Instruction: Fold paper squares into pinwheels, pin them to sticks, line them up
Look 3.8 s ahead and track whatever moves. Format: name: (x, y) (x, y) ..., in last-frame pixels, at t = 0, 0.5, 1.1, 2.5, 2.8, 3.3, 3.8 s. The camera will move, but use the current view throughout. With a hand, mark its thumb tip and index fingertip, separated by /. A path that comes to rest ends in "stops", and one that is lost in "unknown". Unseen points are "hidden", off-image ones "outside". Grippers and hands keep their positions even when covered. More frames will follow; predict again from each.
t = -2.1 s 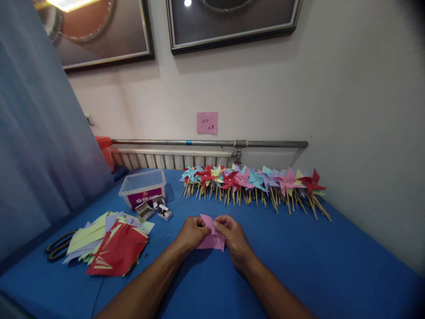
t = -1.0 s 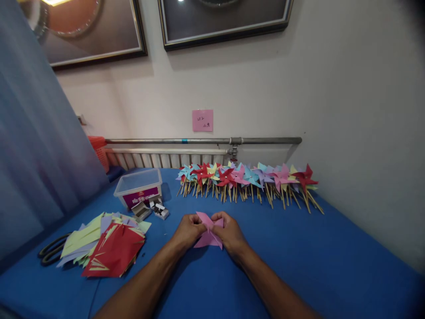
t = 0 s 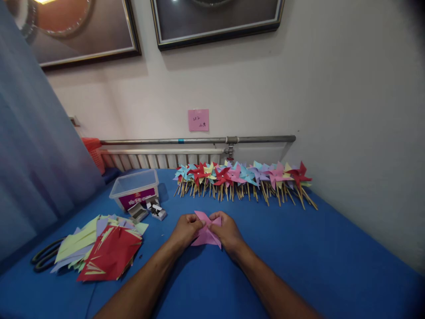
pink paper pinwheel: (207, 229) (207, 230) (206, 230) (206, 229) (205, 226) (200, 223) (201, 224)
right hand: (208, 225)/(209, 219) (208, 225)/(209, 219) (206, 224)/(209, 220) (207, 224)/(209, 219) (210, 218)/(208, 216) (205, 223)/(205, 211) (200, 223)/(204, 213)

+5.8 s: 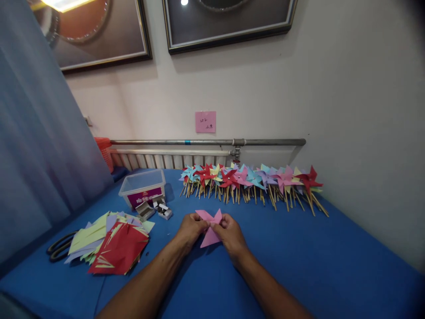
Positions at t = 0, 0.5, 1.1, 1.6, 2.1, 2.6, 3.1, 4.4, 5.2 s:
pink paper pinwheel: (211, 226) (204, 220) (206, 217) (208, 217) (209, 220) (211, 222) (214, 221) hidden (214, 222)
left hand: (212, 223)/(205, 225) (203, 216)/(196, 217) (207, 219)/(203, 219) (209, 220)/(204, 222) (211, 220)/(205, 224) (214, 223)/(210, 226) (211, 222)/(207, 226) (203, 216)/(201, 221) (163, 212)/(164, 213)
right hand: (210, 222)/(214, 218) (207, 236)/(205, 221) (209, 224)/(211, 231) (210, 223)/(213, 232) (210, 219)/(211, 218) stops

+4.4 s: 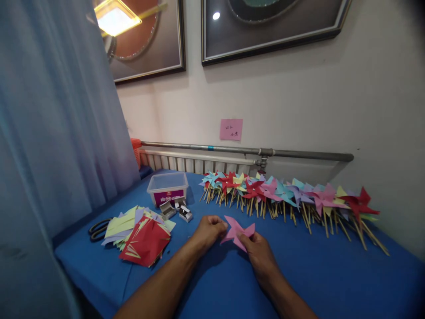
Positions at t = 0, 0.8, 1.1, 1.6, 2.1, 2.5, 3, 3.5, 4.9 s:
left hand: (226, 225)/(223, 230) (184, 214)/(185, 215) stops

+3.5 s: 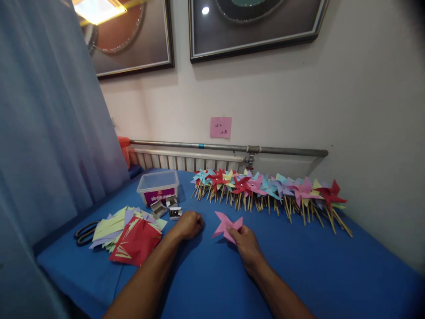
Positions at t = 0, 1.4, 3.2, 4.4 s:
small metal pin: (203, 223) hidden (226, 227) (225, 227)
left hand: (197, 226)/(202, 229) (227, 228)/(224, 229) (227, 227)/(222, 228) (223, 226)/(221, 227)

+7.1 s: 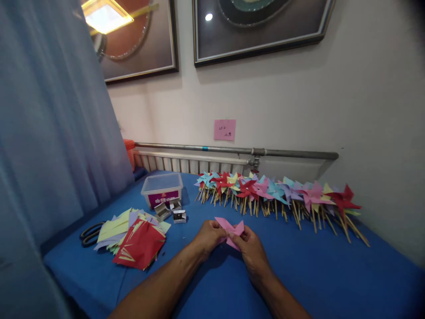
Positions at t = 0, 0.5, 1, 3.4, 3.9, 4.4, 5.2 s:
right hand: (227, 231)/(230, 227) (226, 230)/(228, 227) (227, 231)/(227, 229) (226, 235)/(230, 236) (228, 233)/(230, 234) stops

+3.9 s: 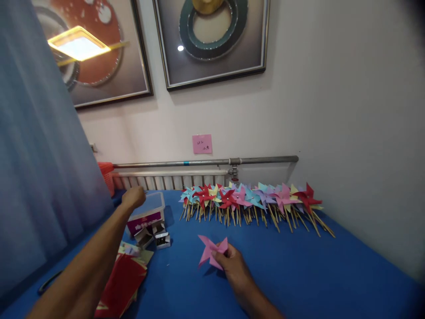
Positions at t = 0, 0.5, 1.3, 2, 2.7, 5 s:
pink paper pinwheel: (213, 251) (216, 248) (217, 249) (219, 246) stops
wooden stick: hidden (190, 237) (195, 239) (191, 249) (208, 250) (211, 251)
left hand: (154, 194)/(151, 197) (193, 225)/(192, 228) (195, 229)/(193, 228) (184, 249)/(187, 249) (212, 253)/(212, 257) (211, 255)/(211, 259)

